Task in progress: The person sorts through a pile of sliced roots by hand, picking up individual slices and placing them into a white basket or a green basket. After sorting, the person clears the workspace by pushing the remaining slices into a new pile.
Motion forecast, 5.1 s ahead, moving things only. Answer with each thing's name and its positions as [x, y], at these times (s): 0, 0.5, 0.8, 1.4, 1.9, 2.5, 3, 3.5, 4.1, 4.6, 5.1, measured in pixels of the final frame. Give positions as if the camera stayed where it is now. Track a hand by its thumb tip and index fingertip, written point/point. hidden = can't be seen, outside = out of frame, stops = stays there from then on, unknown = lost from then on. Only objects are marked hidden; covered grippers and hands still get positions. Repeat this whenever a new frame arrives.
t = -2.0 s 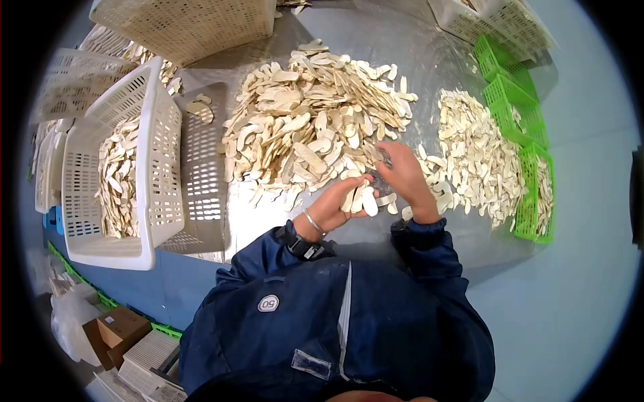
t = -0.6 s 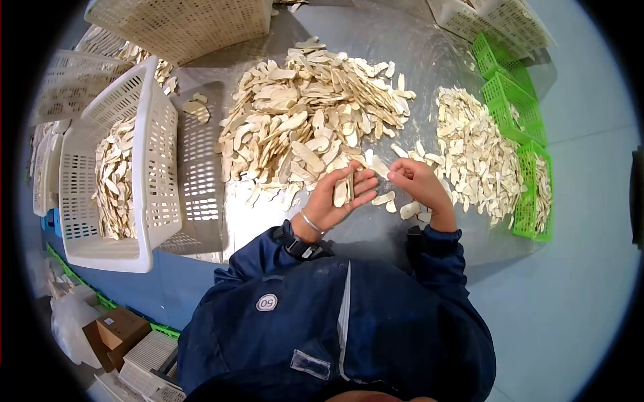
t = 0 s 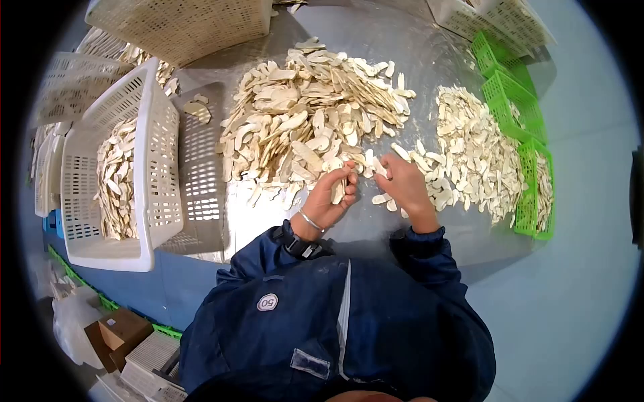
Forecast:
bunch of pale root slices: [339, 189] [328, 204] [322, 202] [326, 201] [324, 204] [324, 203] [322, 203] [323, 203] [328, 204] [331, 211] [322, 203]
left hand: [344, 168]/[353, 165] [327, 185]/[345, 181] [321, 186]/[336, 179] [326, 187]/[340, 175] [333, 191]/[340, 182] [329, 187]/[340, 181] [328, 186]/[338, 180] [327, 186]/[338, 180] [330, 191]/[342, 181] [340, 206]/[354, 200] [323, 186]/[337, 179]
right hand: [378, 176]/[386, 167] [366, 168]/[373, 153] [367, 153]/[369, 155] [366, 176]/[369, 166] [355, 181]/[363, 167] [376, 162]/[378, 153] [423, 157]/[423, 157] [414, 160]/[412, 155] [380, 181]/[382, 170] [352, 172]/[351, 162] [357, 185]/[363, 176]

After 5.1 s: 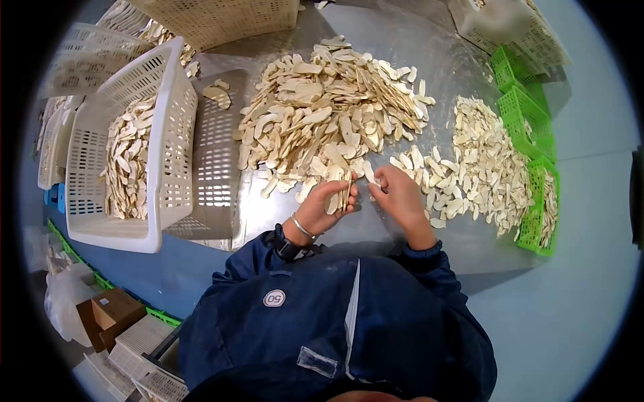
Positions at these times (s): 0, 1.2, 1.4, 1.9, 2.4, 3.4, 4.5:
curved white root slice: [370, 174] [381, 174] [381, 175] [356, 180] hidden hidden hidden
right hand: [375, 185]/[380, 177] [387, 183]/[395, 174] [382, 188]/[391, 181] [383, 173]/[384, 174] [392, 148]/[388, 153] [399, 156]/[413, 142] [378, 132]/[384, 125]

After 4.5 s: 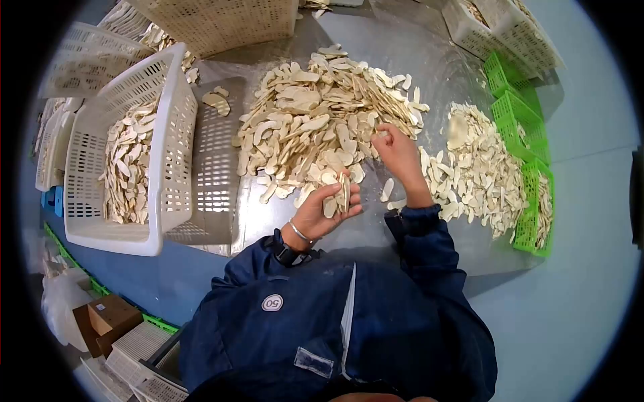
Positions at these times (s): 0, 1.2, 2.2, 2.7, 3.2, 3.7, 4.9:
right hand: [374, 138]/[380, 132] [389, 158]/[395, 159] [387, 158]/[392, 163] [392, 141]/[398, 142] [404, 138]/[408, 126] [414, 166]/[417, 159] [415, 171]/[412, 160]

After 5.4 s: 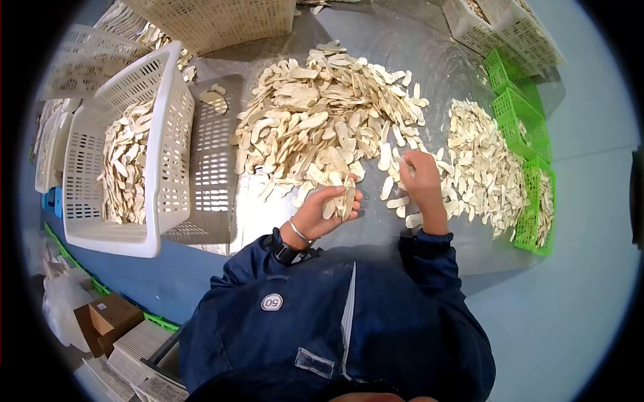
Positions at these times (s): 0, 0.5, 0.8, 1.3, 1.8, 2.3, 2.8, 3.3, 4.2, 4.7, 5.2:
right hand: [404, 166]/[407, 159] [395, 173]/[402, 164] [403, 169]/[405, 171] [403, 175]/[407, 173] [399, 183]/[406, 179] [403, 186]/[409, 183] [373, 187]/[382, 163] [411, 181]/[418, 170] [384, 176]/[384, 166] [387, 150]/[393, 140] [389, 148]/[399, 133]

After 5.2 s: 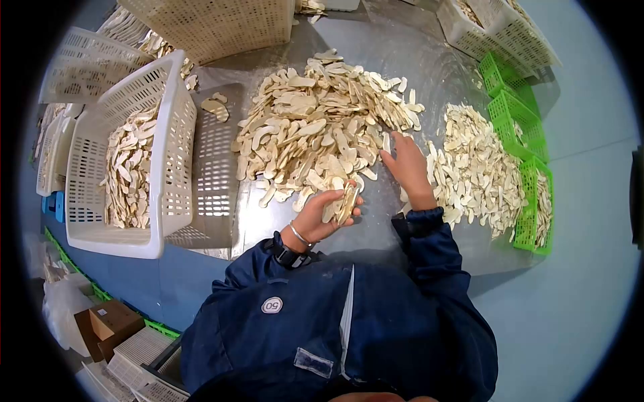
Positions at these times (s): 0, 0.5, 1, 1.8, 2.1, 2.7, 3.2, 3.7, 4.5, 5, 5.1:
root slice with yellow spot: hidden hidden hidden hidden hidden hidden hidden [405, 144] [404, 146] [406, 153] [423, 156]
long pale root slice: [386, 143] [387, 142] [392, 152] [391, 155] [343, 204] [341, 209] hidden hidden hidden hidden hidden
wide cream root slice: hidden hidden hidden hidden hidden [390, 141] [335, 211] stops
right hand: [385, 152]/[395, 138] [390, 151]/[396, 146] [393, 161]/[401, 159] [394, 162]/[397, 157] [380, 157]/[383, 153] [397, 151]/[398, 146] [402, 153]/[407, 140] [404, 155]/[413, 145] [415, 152]/[412, 146] [417, 158]/[415, 152] [429, 157]/[429, 150]

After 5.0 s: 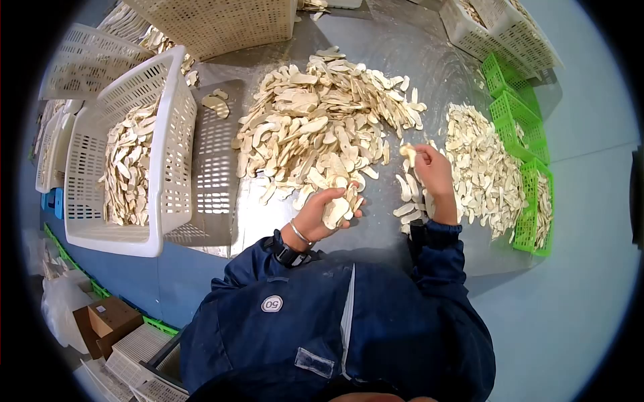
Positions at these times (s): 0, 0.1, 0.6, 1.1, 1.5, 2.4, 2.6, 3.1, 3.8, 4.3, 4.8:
flat cream root slice: hidden hidden [403, 129] [402, 137] [388, 165] [358, 191] [362, 190] [375, 188] [370, 186] [371, 187] [376, 191]
root slice with yellow spot: [408, 152] [425, 156] hidden hidden hidden hidden hidden hidden hidden hidden hidden
left hand: [341, 190]/[358, 185] [341, 190]/[358, 185] [341, 189]/[357, 183] [341, 189]/[356, 183] [332, 183]/[354, 180] [360, 203]/[361, 195] [363, 201]/[362, 198] [373, 198]/[368, 198] [369, 199]/[369, 197] [368, 197]/[366, 194] [373, 200]/[374, 194]
right hand: [419, 157]/[416, 151] [431, 157]/[431, 149] [399, 135]/[405, 130] [410, 143]/[410, 141] [396, 168]/[396, 168] [367, 197]/[363, 197] [369, 196]/[367, 197] [380, 194]/[381, 190] [385, 190]/[383, 187] [379, 194]/[378, 190] [382, 196]/[383, 194]

